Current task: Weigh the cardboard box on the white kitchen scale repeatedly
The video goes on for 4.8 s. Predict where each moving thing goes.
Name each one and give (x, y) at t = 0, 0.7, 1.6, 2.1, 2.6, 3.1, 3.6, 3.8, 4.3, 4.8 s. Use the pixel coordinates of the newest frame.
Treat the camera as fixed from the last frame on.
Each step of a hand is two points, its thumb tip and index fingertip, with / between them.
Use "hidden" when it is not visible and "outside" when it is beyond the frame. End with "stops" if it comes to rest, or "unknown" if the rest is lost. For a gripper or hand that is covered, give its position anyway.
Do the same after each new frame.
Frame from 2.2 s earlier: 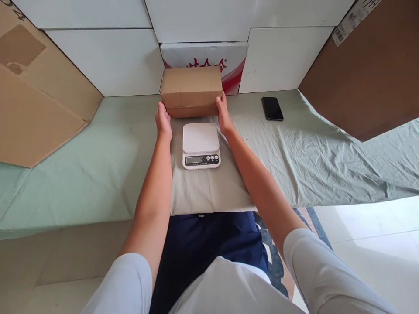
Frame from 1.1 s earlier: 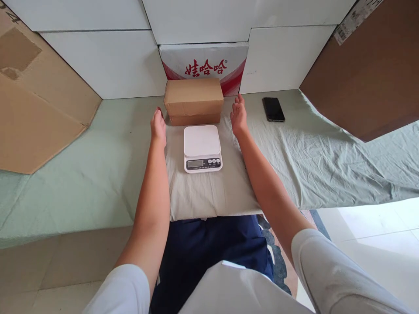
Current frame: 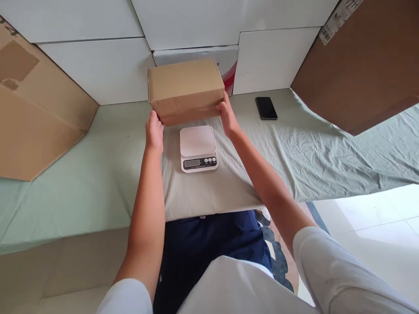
small brown cardboard box: (187, 91) (194, 123) (194, 124) (194, 124) (194, 124) (194, 124) (194, 124) (194, 124) (194, 110) (192, 101)
left hand: (154, 107)/(166, 105) (157, 147)/(170, 136) (154, 146)/(162, 131) (143, 147)/(149, 129) (141, 151)/(164, 131) (148, 153)/(167, 132) (150, 151)/(167, 132) (150, 151)/(168, 131) (145, 136)/(166, 118) (154, 109)/(167, 104)
right hand: (214, 100)/(211, 89) (221, 146)/(219, 120) (223, 142)/(224, 119) (246, 129)/(243, 114) (237, 134)/(232, 118) (232, 137)/(226, 116) (229, 138)/(223, 118) (228, 139)/(223, 117) (227, 129)/(222, 105) (219, 104)/(214, 92)

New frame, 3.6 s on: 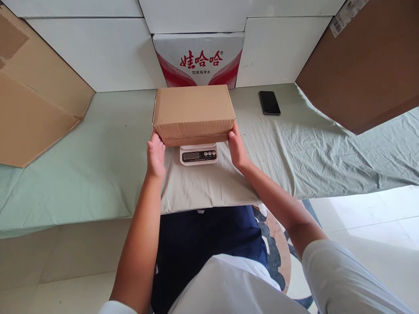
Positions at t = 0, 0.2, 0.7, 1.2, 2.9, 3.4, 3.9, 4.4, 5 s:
small brown cardboard box: (194, 115) (194, 115) (194, 100) (192, 92) (194, 96) (194, 95) (187, 85) (196, 113) (195, 117)
left hand: (146, 141)/(165, 123) (146, 141)/(166, 122) (141, 124)/(165, 108) (152, 97)/(166, 95) (155, 99)/(171, 98) (153, 99)/(171, 98) (138, 99)/(163, 93) (145, 144)/(168, 123) (144, 146)/(169, 126)
right hand: (229, 131)/(224, 110) (229, 131)/(224, 109) (228, 120)/(223, 95) (220, 95)/(215, 83) (224, 97)/(218, 91) (219, 97)/(213, 90) unknown

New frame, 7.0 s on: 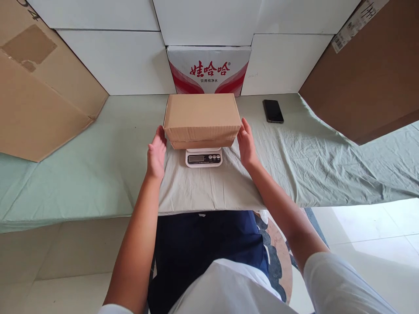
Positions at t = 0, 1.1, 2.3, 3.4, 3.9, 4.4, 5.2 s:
small brown cardboard box: (202, 121) (202, 121) (202, 121) (202, 121) (202, 121) (203, 121) (201, 87)
left hand: (146, 145)/(164, 125) (149, 145)/(164, 124) (156, 146)/(166, 124) (158, 146)/(167, 125) (159, 147)/(168, 125) (167, 150)/(175, 128) (157, 101)/(175, 93)
right hand: (243, 131)/(240, 116) (242, 131)/(238, 117) (240, 132)/(235, 117) (237, 133)/(231, 121) (237, 133)/(230, 122) (235, 136)/(230, 118) (231, 96)/(223, 81)

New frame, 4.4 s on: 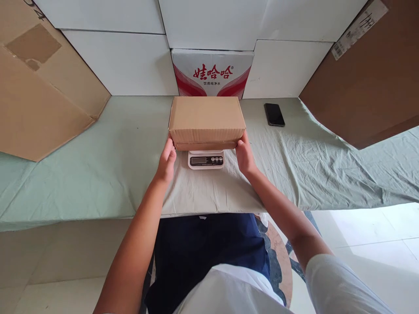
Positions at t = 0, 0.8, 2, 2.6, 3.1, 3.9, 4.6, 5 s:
small brown cardboard box: (207, 124) (205, 90) (205, 104) (205, 104) (207, 93) (206, 123) stops
left hand: (171, 151)/(178, 130) (161, 103)/(179, 96) (143, 101)/(163, 98) (167, 106)/(185, 104) (156, 111)/(181, 101) (157, 148)/(178, 128) stops
right hand: (239, 139)/(233, 121) (235, 100)/(226, 85) (261, 97)/(248, 91) (231, 106)/(221, 99) (243, 99)/(233, 86) (240, 135)/(234, 115) stops

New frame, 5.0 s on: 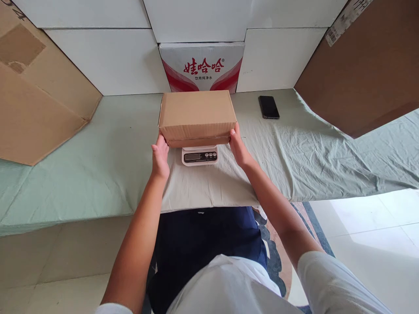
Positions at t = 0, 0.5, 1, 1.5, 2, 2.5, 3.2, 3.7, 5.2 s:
left hand: (145, 147)/(170, 125) (139, 144)/(157, 121) (138, 145)/(156, 121) (141, 144)/(158, 121) (142, 145)/(159, 122) (145, 144)/(160, 123) (148, 143)/(163, 123) (148, 144)/(165, 123) (155, 142)/(170, 125)
right hand: (231, 128)/(226, 109) (245, 123)/(244, 106) (242, 124)/(237, 108) (241, 123)/(232, 110) (241, 123)/(230, 110) (241, 124)/(230, 111) (240, 124)/(226, 111) (239, 124)/(225, 112) (239, 125)/(224, 114)

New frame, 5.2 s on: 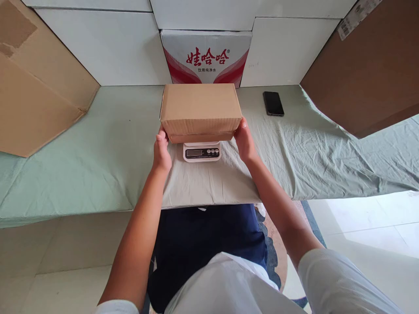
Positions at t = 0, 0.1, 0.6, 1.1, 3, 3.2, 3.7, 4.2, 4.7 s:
small brown cardboard box: (201, 113) (202, 114) (201, 114) (201, 113) (201, 90) (202, 91) (201, 93) (200, 93) (198, 73)
left hand: (156, 136)/(171, 119) (156, 136)/(171, 119) (158, 133)/(174, 120) (156, 135)/(175, 125) (166, 94)/(178, 93) (165, 93)/(179, 93) (153, 91)/(167, 90) (161, 92)/(178, 93) (143, 90)/(167, 82)
right hand: (244, 121)/(228, 109) (243, 121)/(228, 109) (242, 123)/(228, 109) (241, 125)/(229, 111) (224, 95)/(223, 85) (225, 96)/(223, 87) (230, 94)/(231, 88) (223, 97)/(219, 89) (229, 89)/(230, 68)

